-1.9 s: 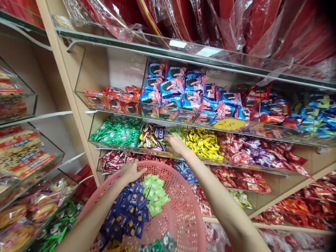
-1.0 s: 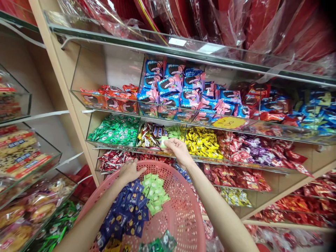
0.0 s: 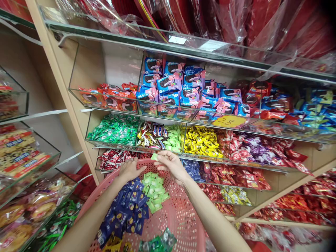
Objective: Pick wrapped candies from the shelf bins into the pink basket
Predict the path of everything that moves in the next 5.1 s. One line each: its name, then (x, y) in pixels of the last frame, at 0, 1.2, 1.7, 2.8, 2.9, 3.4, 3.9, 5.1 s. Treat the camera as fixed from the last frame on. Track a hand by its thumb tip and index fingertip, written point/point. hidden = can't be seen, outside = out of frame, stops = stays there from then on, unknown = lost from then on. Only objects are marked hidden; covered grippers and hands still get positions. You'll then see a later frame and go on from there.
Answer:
light green wrapped candy: (155, 157) (154, 181) hidden hidden hidden hidden hidden hidden
light green wrapped candy: hidden hidden hidden hidden hidden (163, 138) (157, 137) (146, 173)
right hand: (159, 157)/(158, 155) (156, 193)/(153, 189) (156, 184)/(155, 175) (161, 138)/(161, 140) (161, 137)/(162, 140) (165, 135)/(164, 136) (164, 137)/(163, 138) (152, 171)/(151, 171)

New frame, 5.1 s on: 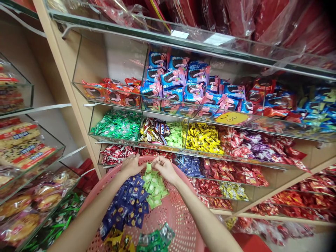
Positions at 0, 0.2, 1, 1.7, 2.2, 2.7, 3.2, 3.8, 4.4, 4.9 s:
light green wrapped candy: hidden hidden hidden hidden hidden hidden (172, 136) (155, 172) hidden hidden
left hand: (146, 164)/(140, 159) (147, 164)/(140, 159) (148, 166)/(141, 160) (149, 164)/(141, 159) (145, 165)/(137, 158) (146, 164)/(138, 158) (145, 164)/(138, 158) (147, 164)/(139, 158) (149, 165)/(141, 159) (153, 158)/(144, 158)
right hand: (154, 165)/(154, 165) (154, 174)/(152, 173) (154, 186)/(151, 187) (149, 173)/(153, 177) (172, 140)/(172, 139) (175, 139)/(173, 140) (173, 135)/(173, 138) (157, 169)/(158, 172) (161, 178)/(161, 181) (153, 168)/(153, 167)

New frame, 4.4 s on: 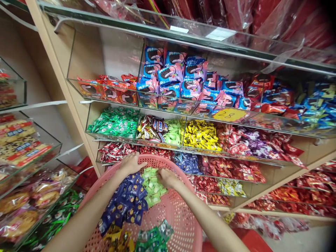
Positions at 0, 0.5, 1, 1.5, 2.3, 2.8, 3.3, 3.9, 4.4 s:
pink plastic basket: (142, 211) (144, 211) (144, 211) (144, 209) (145, 208) (148, 206) (146, 206) stops
left hand: (147, 162)/(139, 156) (151, 156)/(142, 156) (150, 157)/(141, 156) (149, 157)/(141, 156) (153, 158)/(145, 156) (155, 158)/(147, 155) (151, 158)/(142, 155) stops
right hand: (159, 175)/(159, 178) (151, 165)/(151, 164) (150, 165)/(151, 164) (150, 160)/(152, 166) (156, 161)/(156, 168) (162, 148)/(163, 155) (173, 126)/(171, 127) (175, 124)/(174, 125) (161, 145)/(160, 147)

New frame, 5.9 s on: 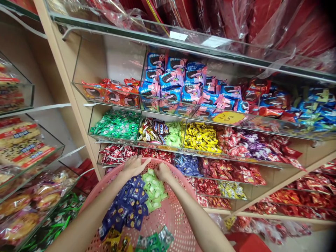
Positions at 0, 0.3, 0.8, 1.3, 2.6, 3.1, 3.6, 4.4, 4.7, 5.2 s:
right hand: (156, 171)/(156, 175) (160, 172)/(158, 175) (165, 177)/(162, 177) (161, 172)/(160, 174) (161, 169)/(161, 172) (161, 174)/(160, 175) (161, 174)/(160, 172) (161, 170)/(161, 171) (162, 163)/(163, 164) (167, 131)/(170, 126)

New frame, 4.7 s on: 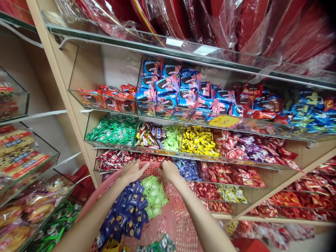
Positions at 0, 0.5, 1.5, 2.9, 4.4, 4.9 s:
pink plastic basket: (143, 220) (143, 218) (142, 219) (140, 223) (143, 214) (141, 213)
light green wrapped candy: hidden hidden (168, 134) (150, 179) hidden hidden
right hand: (160, 168)/(161, 169) (165, 135)/(167, 130) (170, 137)/(169, 128) (151, 190)/(145, 185) (169, 130)/(164, 125) (168, 131)/(163, 122)

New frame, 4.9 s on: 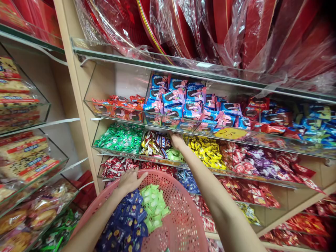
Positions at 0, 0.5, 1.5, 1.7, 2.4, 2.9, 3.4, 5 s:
pink plastic basket: (143, 227) (143, 228) (142, 238) (142, 240) (142, 239) (142, 239) (144, 236) (138, 227)
right hand: (174, 140)/(168, 131) (173, 139)/(170, 131) (151, 189)/(147, 175) (157, 193)/(153, 186) (159, 193)/(154, 192) (158, 189)/(154, 188) (158, 186)/(157, 186) unknown

